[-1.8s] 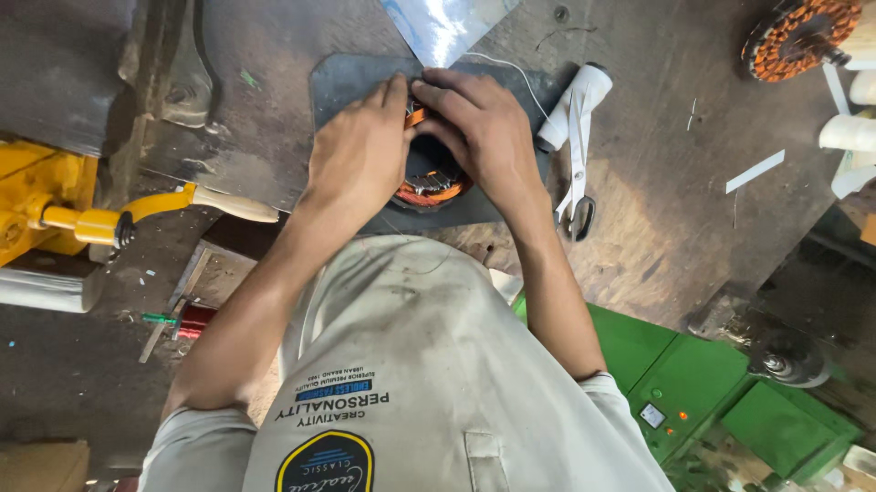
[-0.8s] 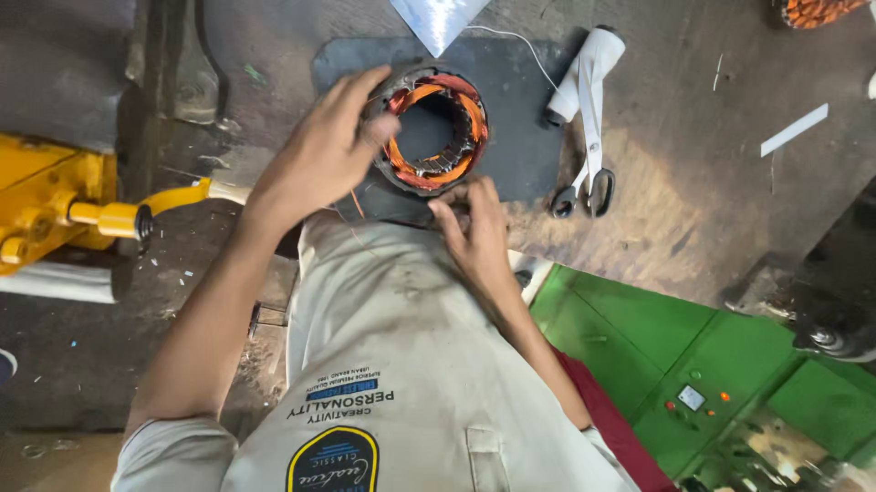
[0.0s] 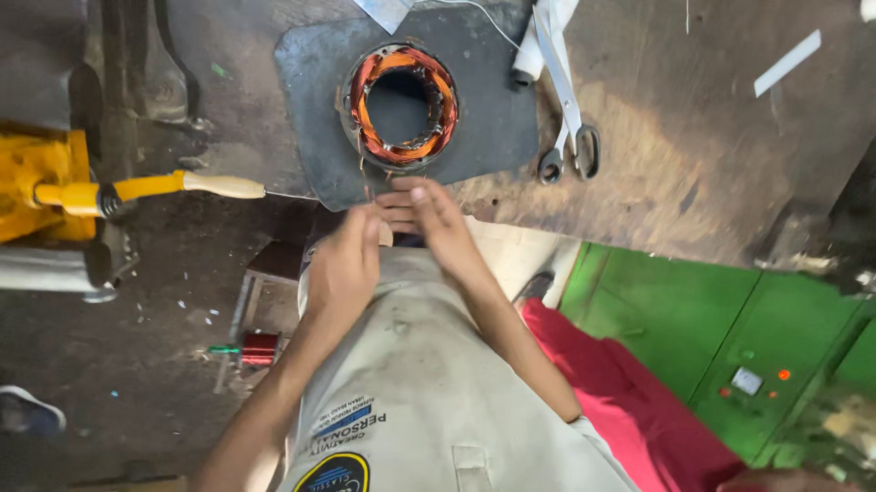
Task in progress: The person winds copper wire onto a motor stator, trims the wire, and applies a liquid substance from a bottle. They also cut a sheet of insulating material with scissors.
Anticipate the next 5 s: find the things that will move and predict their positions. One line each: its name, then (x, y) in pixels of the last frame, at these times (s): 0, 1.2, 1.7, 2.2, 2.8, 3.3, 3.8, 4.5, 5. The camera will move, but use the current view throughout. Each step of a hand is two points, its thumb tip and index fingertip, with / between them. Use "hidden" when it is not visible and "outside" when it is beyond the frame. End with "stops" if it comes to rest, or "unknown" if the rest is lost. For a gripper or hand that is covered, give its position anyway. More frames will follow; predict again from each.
copper-wound motor stator: (401, 107) (388, 136) (395, 137) (391, 144) (384, 147) (376, 151) (373, 151) (369, 154) (407, 133)
copper lead wire: (367, 184) (437, 229) (449, 177) (441, 194) (436, 209) (432, 197) (429, 199) (428, 197) hidden
left hand: (376, 229)/(377, 221) (431, 215)/(437, 201) (453, 299)/(477, 288) (426, 197)/(431, 181) (423, 214)/(427, 197) (407, 207)/(415, 194) (405, 208)/(416, 197) (403, 210)/(407, 199) (408, 194)/(420, 187)
right hand: (414, 187)/(393, 184) (450, 270)/(437, 263) (434, 199)/(415, 208) (442, 216)/(443, 198) (440, 228)/(437, 221) (429, 223)/(440, 203) (422, 210)/(418, 216) (422, 206)/(423, 194) (436, 207)/(441, 195)

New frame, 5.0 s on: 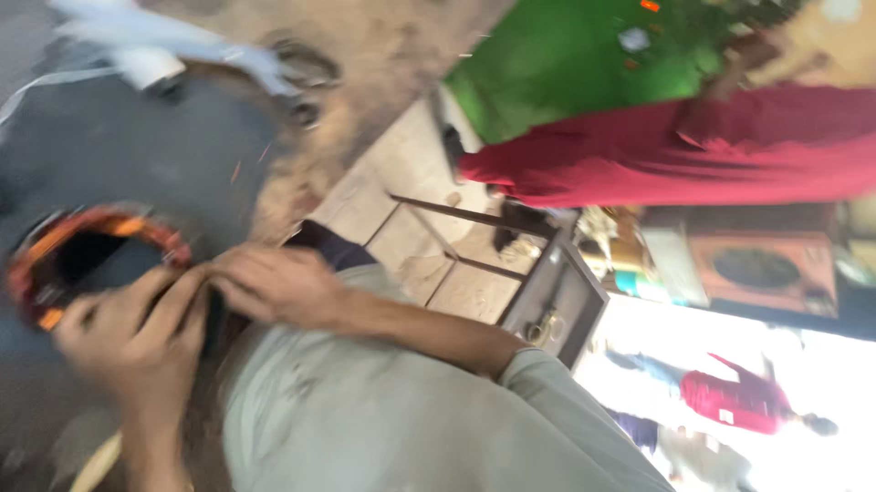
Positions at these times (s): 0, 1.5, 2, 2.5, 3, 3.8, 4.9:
copper-wound motor stator: (99, 271) hidden outside outside stops
right hand: (228, 289)/(222, 273) (280, 303)/(275, 288) (419, 97)/(410, 72) outside unknown

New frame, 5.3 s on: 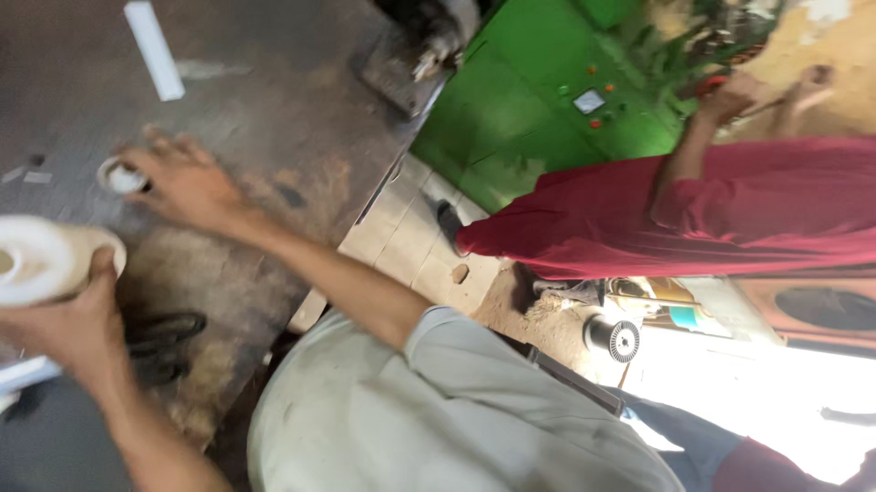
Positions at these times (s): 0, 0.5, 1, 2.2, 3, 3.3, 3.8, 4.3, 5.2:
off-white plastic bottle: (48, 260) (9, 258) (9, 258) (9, 258) outside outside outside outside outside
small white bottle cap: (123, 176) outside stops
metal tool drawer: (382, 189) (391, 197) (410, 184) (361, 193) hidden hidden hidden hidden hidden
green-handled screwdriver: hidden hidden (381, 202) (432, 143) outside outside outside outside outside
left hand: (114, 266)/(15, 265) (143, 291)/outside (374, 237)/(339, 232) (102, 231)/(13, 299) outside outside outside outside outside
right hand: (114, 200)/(106, 139) (404, 179)/(393, 177) (437, 209)/(430, 205) (442, 125)/(428, 109) outside outside outside/(11, 469) outside outside

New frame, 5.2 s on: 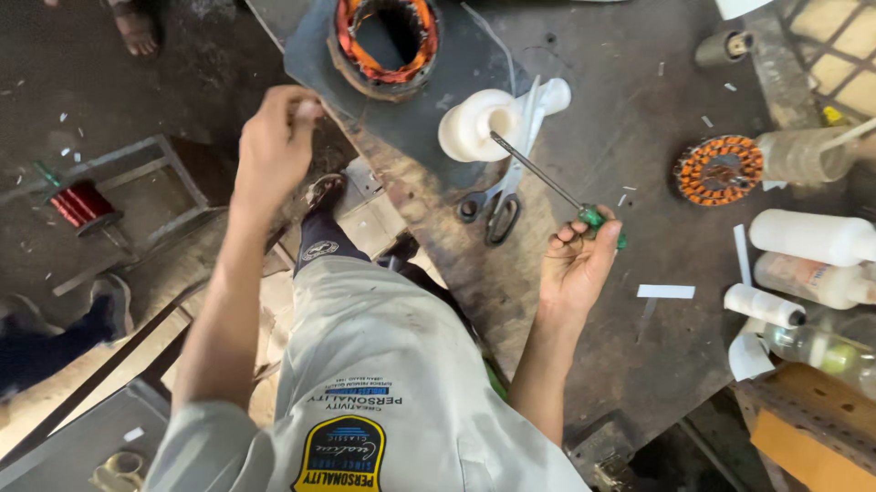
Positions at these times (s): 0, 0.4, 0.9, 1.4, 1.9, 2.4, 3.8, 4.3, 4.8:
copper lead wire: (328, 112) (357, 139) (355, 148) (352, 139) (351, 138) (352, 142) (362, 134) stops
green-handled screwdriver: (572, 204) (479, 209) (447, 198) (452, 203) (444, 193) (443, 205) (452, 198) (431, 210) (415, 213)
left hand: (316, 108)/(314, 96) (342, 173)/(360, 179) (333, 179)/(348, 191) (322, 176)/(336, 181) (323, 174)/(337, 181) (325, 171)/(340, 178) (324, 173)/(338, 187) (324, 179)/(338, 188) (324, 170)/(338, 180)
right hand: (614, 228)/(599, 211) (522, 227)/(509, 210) (487, 212)/(479, 201) (490, 216)/(481, 205) (482, 216)/(477, 204) (483, 225)/(477, 212) (484, 220)/(479, 204) (455, 240)/(457, 228) (433, 240)/(446, 229)

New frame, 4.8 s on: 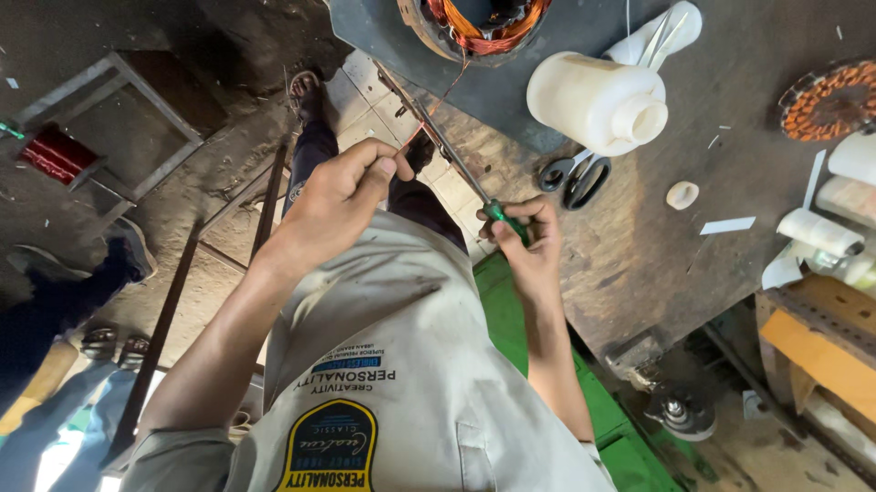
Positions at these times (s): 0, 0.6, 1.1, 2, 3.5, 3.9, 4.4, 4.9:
green-handled screwdriver: (476, 189) (496, 174) (496, 173) (506, 171) (508, 163) (506, 165) (505, 155) (497, 152)
left hand: (391, 164)/(403, 172) (389, 166)/(400, 171) (388, 160)/(394, 163) (388, 158)/(392, 157) (385, 161)/(389, 161) stops
right hand: (497, 224)/(511, 210) (501, 200)/(509, 176) (504, 202)/(509, 180) (509, 196)/(517, 172) (515, 190)/(524, 168) (512, 188)/(522, 167) (513, 187)/(521, 165) (505, 185)/(515, 160)

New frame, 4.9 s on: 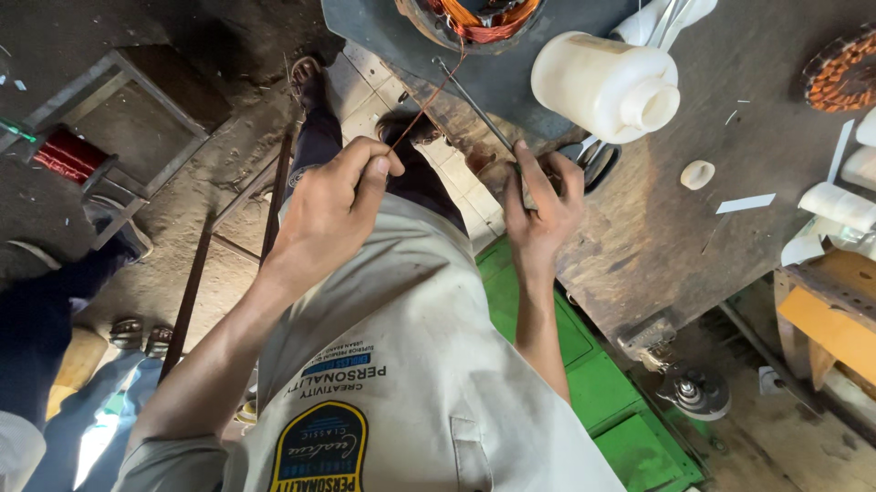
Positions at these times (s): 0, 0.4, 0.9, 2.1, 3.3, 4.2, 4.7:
copper lead wire: (427, 105) (428, 102) (430, 102) (429, 103) (433, 99) (432, 94) (419, 82)
green-handled screwdriver: (504, 141) (509, 144) (507, 148) (484, 164) (508, 178) (494, 169) (430, 149)
left hand: (384, 162)/(389, 164) (382, 160)/(387, 162) (383, 161)/(388, 163) (383, 163)/(387, 158) (382, 166)/(377, 131) (381, 153)/(394, 169) (363, 145)/(375, 157)
right hand: (514, 175)/(524, 150) (518, 176)/(530, 153) (515, 181)/(528, 157) (495, 179)/(506, 168) (508, 197)/(516, 177) (506, 205)/(522, 182) (442, 179)/(445, 159)

